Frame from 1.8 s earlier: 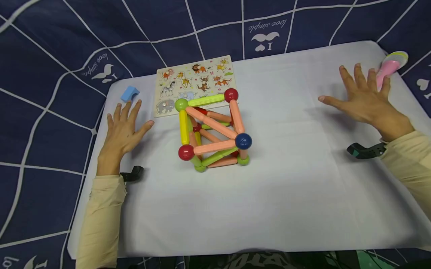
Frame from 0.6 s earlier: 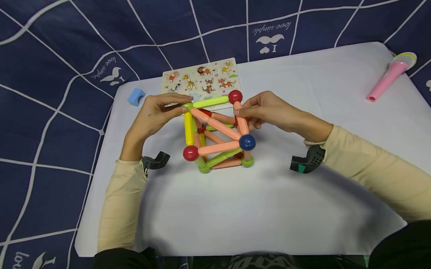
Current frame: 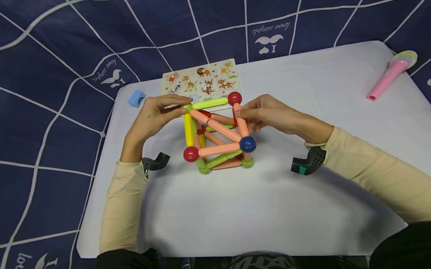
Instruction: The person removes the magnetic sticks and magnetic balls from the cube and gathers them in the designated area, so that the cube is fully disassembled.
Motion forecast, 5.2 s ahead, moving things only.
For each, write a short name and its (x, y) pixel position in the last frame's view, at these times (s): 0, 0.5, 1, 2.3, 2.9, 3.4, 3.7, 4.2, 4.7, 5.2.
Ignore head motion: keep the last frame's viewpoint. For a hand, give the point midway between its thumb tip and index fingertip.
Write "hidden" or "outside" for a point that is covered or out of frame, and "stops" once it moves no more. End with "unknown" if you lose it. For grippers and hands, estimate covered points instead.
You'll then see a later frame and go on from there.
long peach magnetic stick: (240, 120) (240, 120) (241, 120) (274, 97) (274, 100) (270, 100) stops
right hand: (236, 118) (234, 111) (236, 109) (281, 103) (282, 98) (266, 87) (225, 113) (207, 127) (206, 127) (216, 132)

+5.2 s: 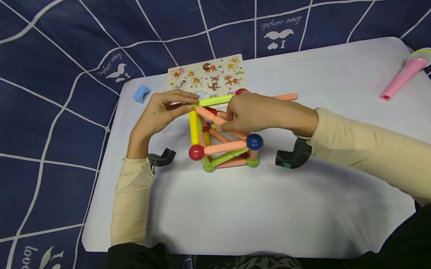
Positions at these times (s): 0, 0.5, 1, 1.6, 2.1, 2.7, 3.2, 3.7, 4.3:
left hand: (191, 103) (191, 104) (236, 141) (204, 154) stops
right hand: (223, 130) (247, 147) (246, 145) (247, 146) (247, 143) (245, 140) (247, 146) (247, 148) (242, 148)

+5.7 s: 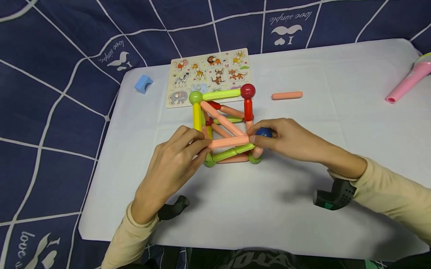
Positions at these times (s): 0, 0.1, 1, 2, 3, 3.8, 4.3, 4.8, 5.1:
blue magnetic ball: (264, 133) (267, 129) (291, 102) stops
long peach magnetic stick: (229, 142) (229, 142) (229, 142) (225, 144) (278, 106) (283, 112) stops
short green magnetic stick: (244, 148) (244, 148) (244, 148) (244, 148) (244, 148) (244, 148) (244, 149) (241, 151) (270, 124)
right hand: (247, 137) (251, 132) (291, 99) (218, 149) (275, 106) (285, 106) (235, 153) (231, 154) (257, 133)

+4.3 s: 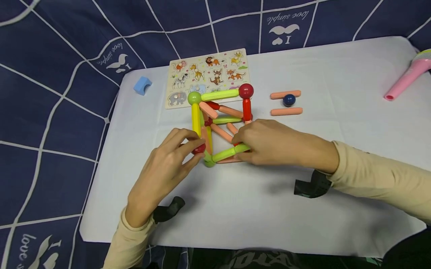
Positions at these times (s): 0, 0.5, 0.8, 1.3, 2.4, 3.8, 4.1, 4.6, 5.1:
short green magnetic stick: (242, 148) (239, 149) (268, 123) (292, 116) (288, 116) stops
long peach magnetic stick: (256, 150) (256, 150) (256, 150) (256, 150) (256, 153) (282, 122) (286, 121) stops
long green magnetic stick: (224, 155) (224, 155) (224, 155) (224, 155) (224, 155) (224, 155) (224, 155) (231, 151) (239, 147)
right hand: (234, 153) (230, 154) (256, 132) (288, 118) (253, 158) (290, 122) (237, 148) (210, 163) (212, 160)

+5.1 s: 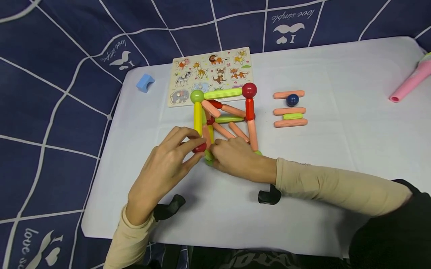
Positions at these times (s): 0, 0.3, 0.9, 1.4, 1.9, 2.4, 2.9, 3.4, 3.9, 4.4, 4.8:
long green magnetic stick: (240, 148) (245, 145) (284, 128) (290, 128) (303, 127) stops
short peach magnetic stick: (211, 108) (211, 108) (211, 108) (211, 108) (211, 108) (212, 114) (267, 141) (291, 134) (295, 134) stops
red magnetic ball: (200, 147) (200, 147) (200, 147) (200, 147) (200, 147) (200, 147) (200, 147) (200, 147) (196, 146) (228, 154) (257, 141)
long yellow magnetic stick: (198, 119) (198, 119) (198, 119) (198, 119) (198, 119) (198, 119) (198, 119) (198, 119) (197, 120) (207, 135) (226, 145)
left hand: (202, 150) (201, 150) (201, 151) (200, 145) (195, 95) (195, 95) (194, 95) (195, 94) (195, 94) (186, 119) (194, 152)
right hand: (214, 159) (240, 149) (288, 133) (277, 140) (222, 119) (206, 118) (268, 143) (298, 139) (261, 162) (268, 137) (256, 124)

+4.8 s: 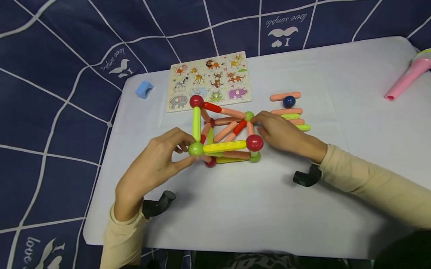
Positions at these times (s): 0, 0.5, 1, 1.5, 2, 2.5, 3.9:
red magnetic ball: (255, 143) (257, 139) (256, 138) (258, 138) (281, 125) (316, 112) (307, 107)
long yellow magnetic stick: (224, 147) (237, 145) (245, 143) (246, 143) (245, 143) (232, 147) (216, 152)
left hand: (193, 155) (234, 154) (247, 155) (245, 152) (251, 154) (234, 147) (202, 159)
right hand: (254, 126) (260, 128) (251, 144) (251, 144) (278, 124) (314, 110) (215, 155)

